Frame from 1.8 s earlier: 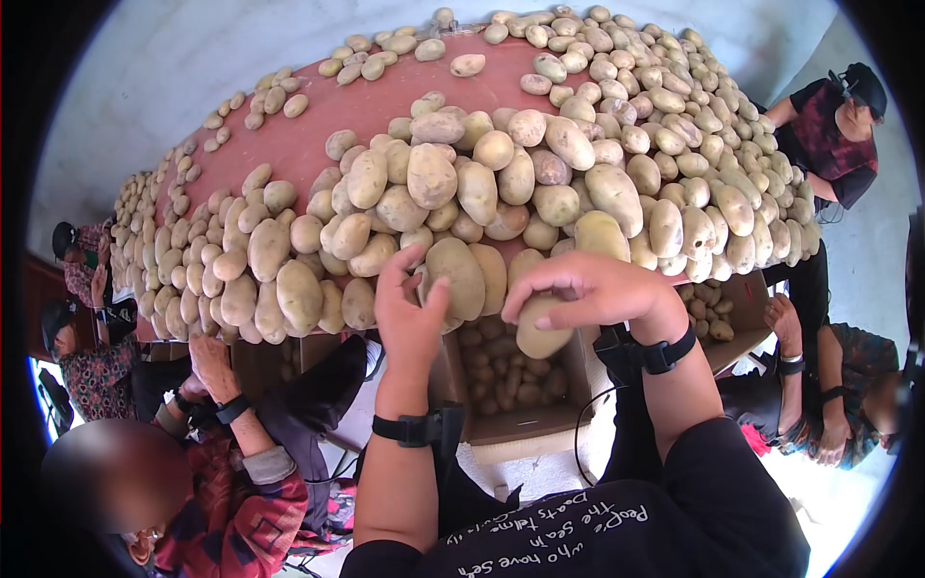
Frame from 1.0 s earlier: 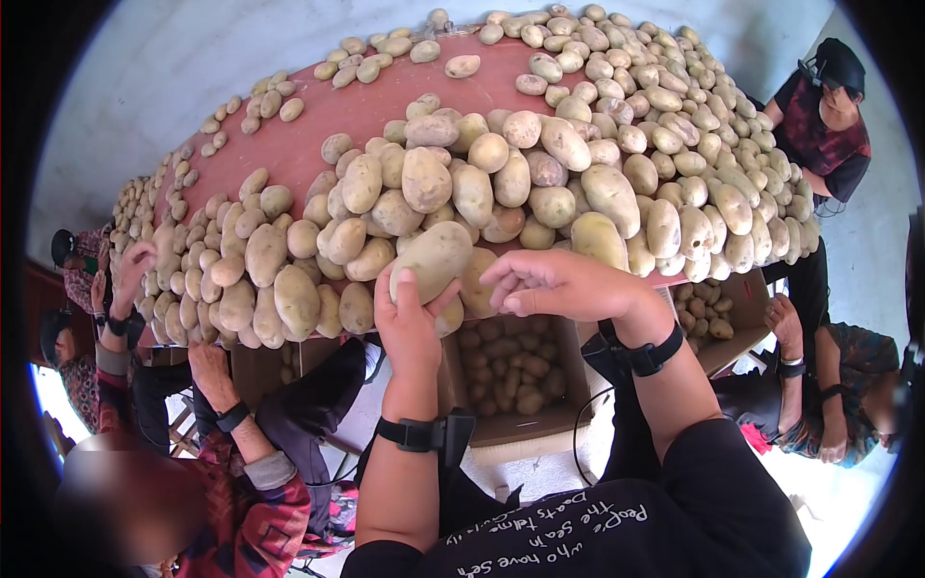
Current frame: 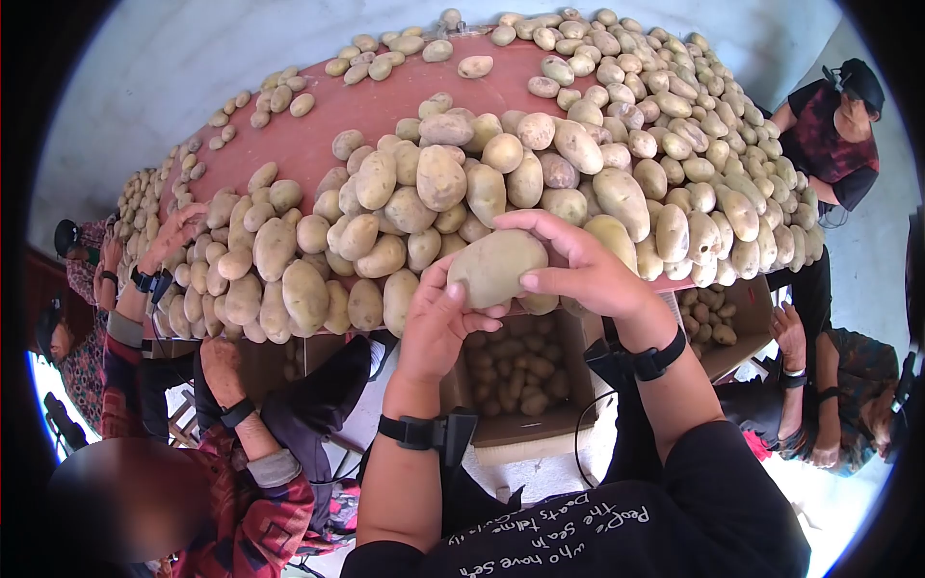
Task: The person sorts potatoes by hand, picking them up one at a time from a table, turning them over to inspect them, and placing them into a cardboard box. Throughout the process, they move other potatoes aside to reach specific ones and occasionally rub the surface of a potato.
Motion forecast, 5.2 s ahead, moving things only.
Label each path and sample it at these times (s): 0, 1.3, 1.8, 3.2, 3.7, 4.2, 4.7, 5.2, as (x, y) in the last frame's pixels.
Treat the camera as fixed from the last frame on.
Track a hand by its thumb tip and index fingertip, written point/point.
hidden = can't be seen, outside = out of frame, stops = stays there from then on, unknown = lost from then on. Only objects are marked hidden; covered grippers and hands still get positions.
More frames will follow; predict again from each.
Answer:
large long potato: (496, 267) (532, 368) (505, 391) hidden hidden hidden hidden hidden
large oblong potato: hidden (449, 298) (454, 299) (413, 282) (474, 279) (476, 280) (478, 285) (487, 270)
left hand: (456, 287)/(471, 253) (432, 294)/(420, 270) (464, 333)/(441, 266) (409, 288)/(394, 267) (456, 309)/(452, 253) (470, 308)/(455, 256) (484, 325)/(452, 262) (478, 309)/(454, 248)
right hand: (523, 280)/(496, 224) (548, 352)/(507, 337) (520, 319)/(495, 305) (505, 309)/(485, 280) (502, 273)/(475, 249) (514, 305)/(484, 235) (507, 268)/(479, 250) (502, 283)/(484, 236)

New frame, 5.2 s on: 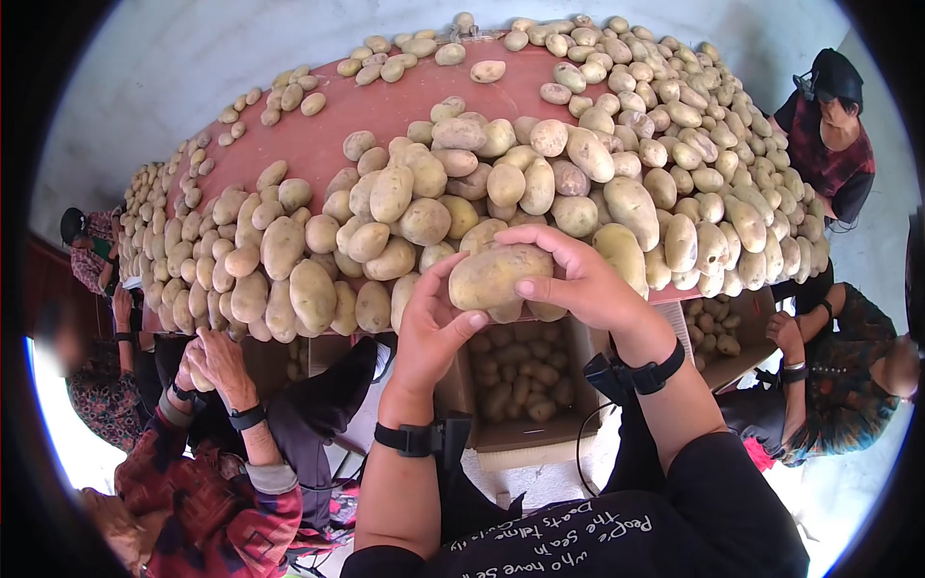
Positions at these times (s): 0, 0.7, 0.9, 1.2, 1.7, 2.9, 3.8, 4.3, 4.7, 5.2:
large oblong potato: (500, 276) (522, 317) (522, 355) hidden hidden hidden hidden hidden hidden hidden
brownish marked potato: (483, 237) (483, 237) (483, 237) (483, 237) (493, 244) (499, 268) (504, 255) (499, 265) (493, 266) (539, 368)
left hand: (490, 314)/(466, 252) (414, 273)/(434, 257) (441, 271)/(438, 251) (486, 291)/(475, 240) (499, 271)/(478, 229) (453, 263)/(490, 248) (482, 282)/(475, 238) (459, 272)/(478, 246) (468, 293)/(466, 236) (508, 386)/(540, 346)
right hand: (514, 289)/(498, 241) (537, 337)/(509, 289) (538, 371)/(503, 336) (529, 311)/(512, 289) (532, 287)/(517, 273) (514, 290)/(496, 241) (520, 271)/(511, 232) (523, 284)/(507, 248) (554, 258)/(537, 224) (553, 276)/(527, 244)

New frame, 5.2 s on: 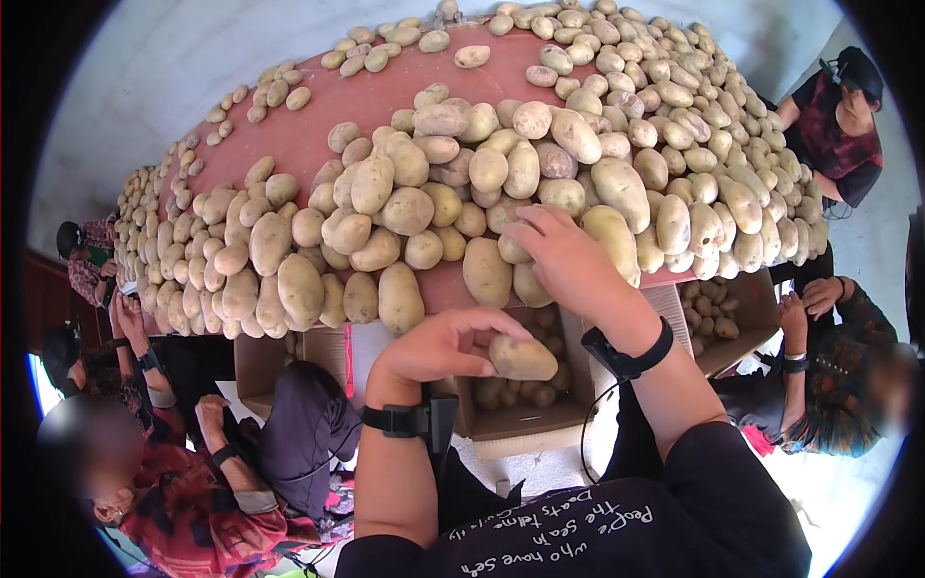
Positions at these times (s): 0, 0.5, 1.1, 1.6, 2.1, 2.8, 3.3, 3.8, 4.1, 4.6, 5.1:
small oval yellow potato: (516, 246) (510, 236) (462, 270) (466, 273) (470, 369) hidden hidden hidden hidden hidden hidden
flat oval tan potato: (486, 272) (486, 272) (486, 272) (486, 272) (486, 272) (483, 270) (481, 263) (477, 256) stops
left hand: (493, 375)/(526, 333) (494, 326)/(497, 288) (474, 289)/(469, 244) (478, 298)/(454, 236) (476, 297)/(483, 272) (502, 307)/(484, 250) (461, 267)/(467, 256) (434, 255)/(469, 252) (436, 253)/(473, 244) (437, 256)/(456, 236) (468, 287)/(448, 235)
right hand: (539, 261)/(511, 229) (518, 257)/(512, 218) (493, 268)/(479, 249) (494, 271)/(475, 248) (515, 243)/(499, 233) (506, 270)/(497, 253) (509, 263)/(500, 243) (509, 243)/(503, 226) (503, 244)/(492, 229) (502, 277)/(485, 219) (519, 216)/(485, 225)

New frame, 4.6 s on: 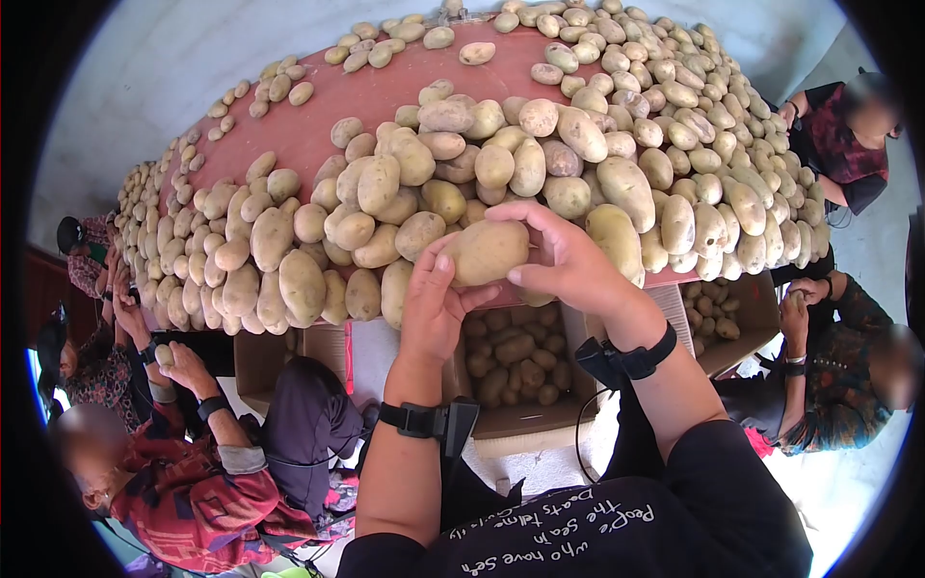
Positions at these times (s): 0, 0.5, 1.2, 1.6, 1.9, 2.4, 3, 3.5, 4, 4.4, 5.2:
flat oval tan potato: (484, 251) (486, 248) (504, 327) (503, 387) hidden hidden hidden hidden hidden hidden hidden
round tan potato: (419, 234) (419, 234) (419, 234) (423, 236) (427, 240) (481, 252) (490, 263) (478, 250) (490, 251) (487, 258) (502, 267)
left hand: (443, 253)/(461, 233) (474, 285)/(454, 233) (416, 269)/(402, 229) (432, 273)/(410, 226) (436, 269)/(410, 236) (480, 277)/(455, 236) (463, 261)/(482, 245) (475, 280)/(456, 224) (473, 279)/(464, 226) (472, 272)/(477, 239) (437, 275)/(420, 222)
right hand: (508, 276)/(492, 217) (527, 214)/(491, 222) (516, 342)/(485, 312) (496, 340)/(481, 330) (497, 329)/(480, 317) (508, 240)/(480, 250) (507, 292)/(480, 233) (508, 249)/(485, 230) (501, 273)/(490, 218) (502, 279)/(485, 222) (503, 264)/(485, 234)

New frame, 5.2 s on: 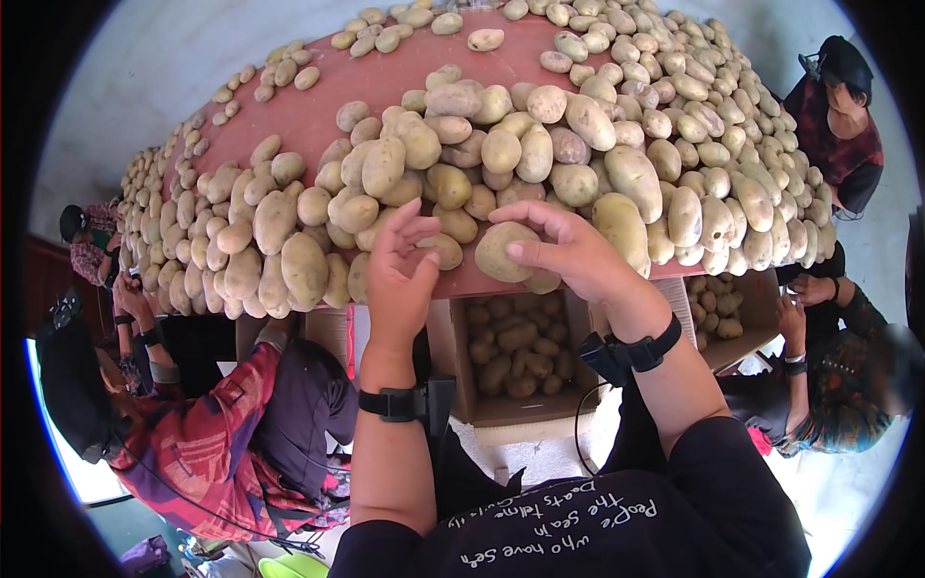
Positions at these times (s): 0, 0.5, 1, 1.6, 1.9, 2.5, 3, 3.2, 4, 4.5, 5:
round tan potato: (507, 251) (522, 263) (516, 336) hidden hidden hidden hidden hidden hidden hidden hidden
small oblong pale potato: (439, 251) (447, 259) (461, 261) (481, 241) (496, 243) (489, 245) (503, 279) (519, 340) hidden hidden hidden
oblong yellow-brown potato: (398, 275) (398, 275) (398, 275) (398, 275) (398, 275) (398, 275) (404, 277) (406, 277) (430, 275) (434, 292) (436, 311)
left hand: (441, 259)/(425, 205) (434, 269)/(443, 236) (455, 277)/(452, 239) (463, 261)/(461, 221) (468, 259)/(471, 224) (477, 267)/(469, 229) (431, 254)/(423, 230) (376, 255)/(365, 244) (442, 291)/(416, 260) (418, 286)/(430, 270) (416, 289)/(435, 285)
right hand: (508, 248)/(490, 218) (518, 249)/(500, 236) (508, 339)/(491, 324) (501, 249)/(477, 227) (503, 254)/(490, 223) (517, 220)/(499, 222) (505, 277)/(489, 258) (515, 316)/(501, 310) (493, 304)/(478, 295) (481, 310)/(469, 287) (470, 304)/(463, 277)

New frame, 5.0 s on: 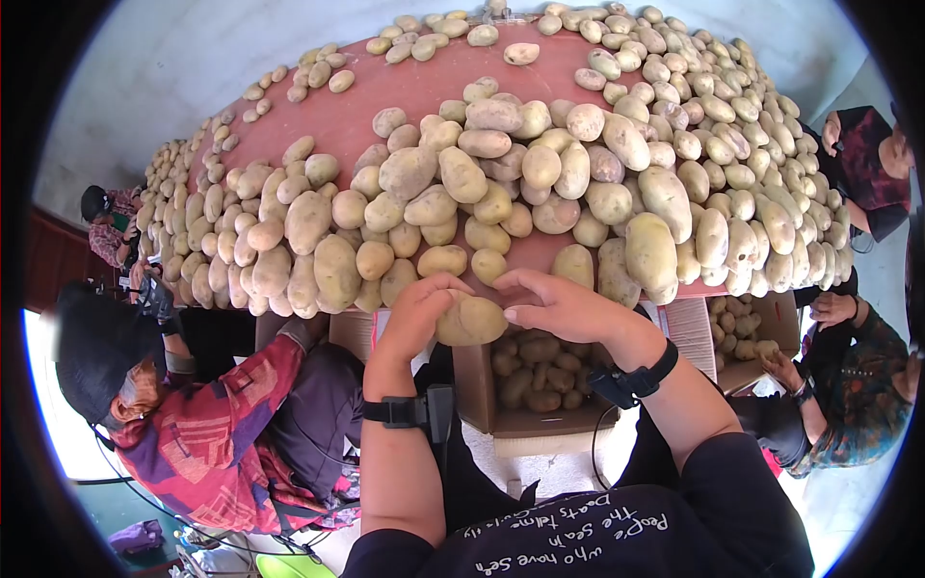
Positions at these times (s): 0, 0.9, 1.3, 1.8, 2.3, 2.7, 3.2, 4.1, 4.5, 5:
oblong yellow-brown potato: (471, 321) (490, 300) (494, 297) (508, 311) (540, 358) (525, 353) hidden hidden hidden hidden
small yellow-green potato: (488, 266) (488, 266) (488, 266) (488, 266) (496, 265) (498, 267) (507, 289) (530, 283) (534, 303) (520, 371)
left hand: (451, 298)/(470, 294) (457, 269)/(483, 287) (473, 283)/(487, 285) (476, 273)/(479, 288) (498, 278)/(470, 258) (501, 282)/(474, 261) (509, 312)/(490, 272) (516, 291)/(513, 258) (455, 274)/(444, 242) (450, 289)/(440, 251)
right hand: (505, 315)/(498, 288) (504, 320)/(497, 273) (499, 313)/(494, 275) (514, 327)/(500, 286) (548, 366)/(535, 340) (534, 341)/(525, 320) (511, 290)/(504, 279) (531, 285)/(515, 249) (531, 311)/(517, 287) (530, 375)/(508, 355)

